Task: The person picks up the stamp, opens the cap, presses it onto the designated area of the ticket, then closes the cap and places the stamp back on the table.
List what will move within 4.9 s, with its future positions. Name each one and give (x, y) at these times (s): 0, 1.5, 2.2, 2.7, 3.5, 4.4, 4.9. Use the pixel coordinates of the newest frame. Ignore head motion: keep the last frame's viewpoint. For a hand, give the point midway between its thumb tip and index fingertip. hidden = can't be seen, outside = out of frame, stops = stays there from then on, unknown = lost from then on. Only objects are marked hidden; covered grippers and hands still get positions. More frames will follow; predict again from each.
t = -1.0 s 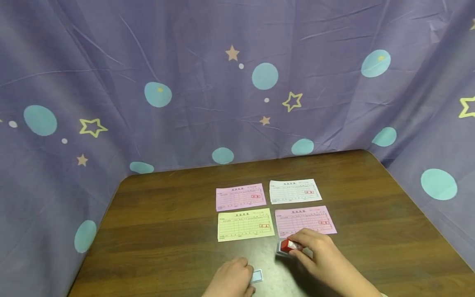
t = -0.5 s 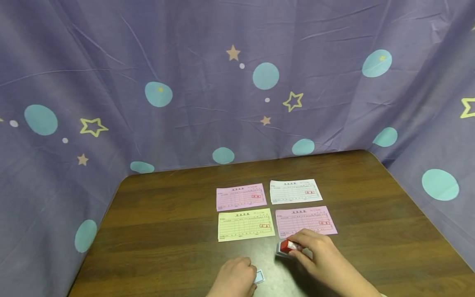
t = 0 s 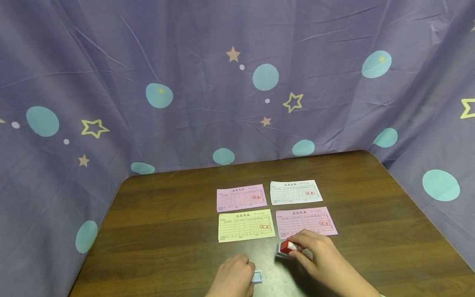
red and gray stamp: (287, 247) (278, 251) (276, 254) stops
light gray stamp cap: (257, 277) (258, 259) (261, 257) stops
left hand: (242, 281) (258, 259) (261, 258) (261, 258) (261, 257) (262, 261) (264, 260)
right hand: (281, 250) (275, 252) (274, 255) stops

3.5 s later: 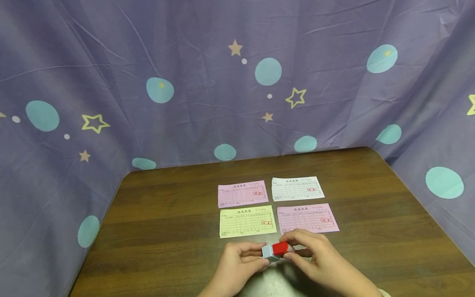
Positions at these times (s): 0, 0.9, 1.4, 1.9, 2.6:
light gray stamp cap: (264, 252) (265, 255) (264, 255) (265, 258) (278, 262)

